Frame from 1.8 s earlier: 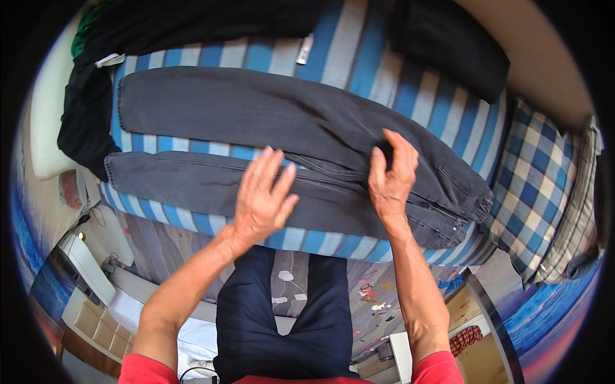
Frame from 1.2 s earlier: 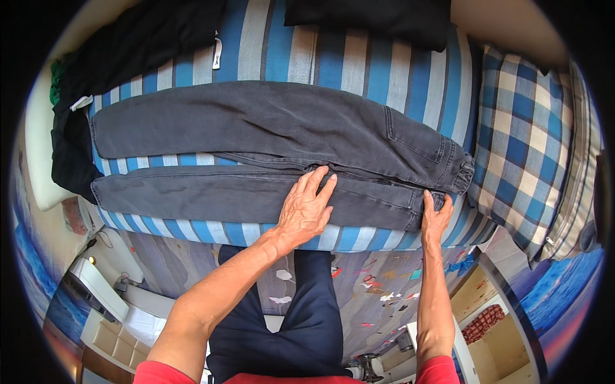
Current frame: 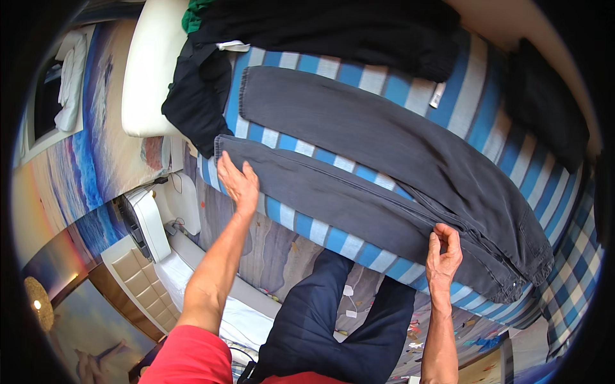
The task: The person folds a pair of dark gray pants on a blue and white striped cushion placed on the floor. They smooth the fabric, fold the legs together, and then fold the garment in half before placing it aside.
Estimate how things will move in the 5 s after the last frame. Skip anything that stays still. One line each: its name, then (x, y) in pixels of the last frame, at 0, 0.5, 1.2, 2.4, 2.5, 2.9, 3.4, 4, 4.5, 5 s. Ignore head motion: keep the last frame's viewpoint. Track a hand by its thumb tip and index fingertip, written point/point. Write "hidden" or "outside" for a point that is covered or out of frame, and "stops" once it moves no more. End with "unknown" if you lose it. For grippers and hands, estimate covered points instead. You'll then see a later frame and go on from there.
dark gray pants: (394, 168) (389, 168) (423, 192) (433, 173) (435, 170) (426, 168) (404, 154) (386, 133) (350, 124) (349, 120)
left hand: (249, 164)/(227, 151) (234, 153)/(216, 146) (327, 211)/(322, 214) (374, 138)/(362, 119) (383, 156)/(382, 128) (413, 139)/(418, 127) (324, 154)/(323, 127) (254, 167)/(255, 146) (254, 85)/(239, 76) (243, 81)/(244, 86)
right hand: (436, 235)/(440, 226) (418, 242)/(422, 239) (502, 294)/(496, 293) (542, 243)/(557, 245) (521, 238)/(543, 227) (507, 202)/(511, 195) (436, 183)/(435, 174) (365, 146)/(369, 128) (370, 123)/(376, 104) (378, 117)/(384, 109)

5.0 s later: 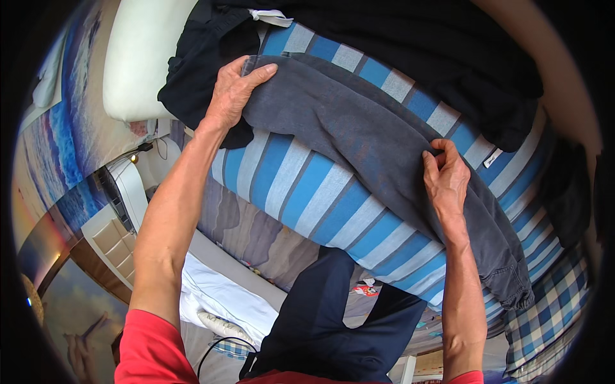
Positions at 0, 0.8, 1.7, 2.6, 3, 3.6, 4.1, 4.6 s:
dark gray pants: (399, 149) (397, 150) (436, 186) (411, 162) (408, 161) (420, 164) (435, 182) (451, 197)
left hand: (275, 67)/(272, 71) (287, 60)/(280, 56) (263, 50)/(261, 53) (268, 78)/(268, 69) (294, 60)/(286, 65) (384, 152)/(393, 119) (450, 214)/(463, 184) (471, 248)/(488, 229)
right hand: (429, 153)/(435, 145) (432, 155)/(440, 146) (514, 242)/(515, 245) (515, 233)/(514, 240) (518, 239)/(516, 242) (507, 229)/(518, 224) (496, 235)/(510, 227) (494, 251)/(508, 242)

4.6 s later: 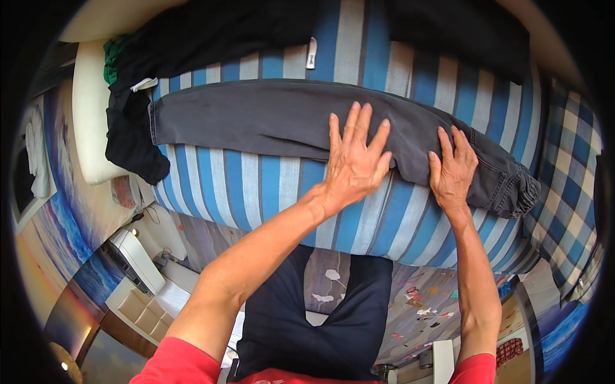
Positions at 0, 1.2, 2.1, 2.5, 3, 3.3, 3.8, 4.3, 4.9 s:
dark gray pants: (322, 123) (381, 130) (368, 134) (367, 132) (384, 136) (366, 129) (363, 125) (321, 117) (315, 118)
left hand: (388, 160)/(387, 126) (458, 156)/(471, 141) (414, 159)/(416, 120) (408, 160)/(411, 121) (409, 158)/(414, 120) (413, 158)/(416, 120) (422, 160)/(421, 121) (359, 150)/(368, 140) (353, 148)/(342, 139)
right hand: (434, 152)/(441, 130) (525, 211)/(538, 194) (490, 158)/(498, 141) (485, 157)/(494, 138) (520, 198)/(541, 197) (519, 189)/(522, 193) (531, 208)/(547, 196) (358, 167)/(376, 136) (374, 142)/(387, 109)

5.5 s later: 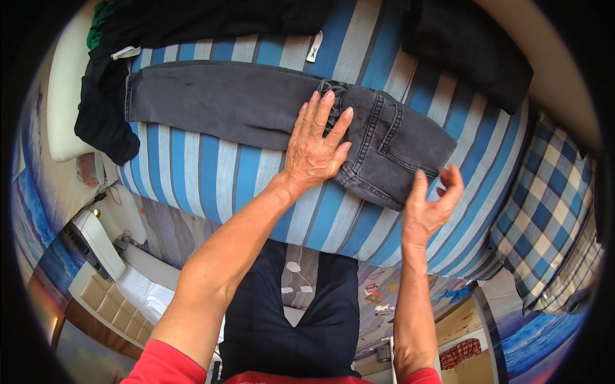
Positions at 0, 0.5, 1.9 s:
dark gray pants: (312, 115) (304, 109) (202, 92)
left hand: (344, 144)/(354, 110) (346, 140)/(348, 100) (224, 103)/(217, 79)
right hand: (420, 174)/(453, 164) (429, 160)/(435, 144) (231, 95)/(224, 71)

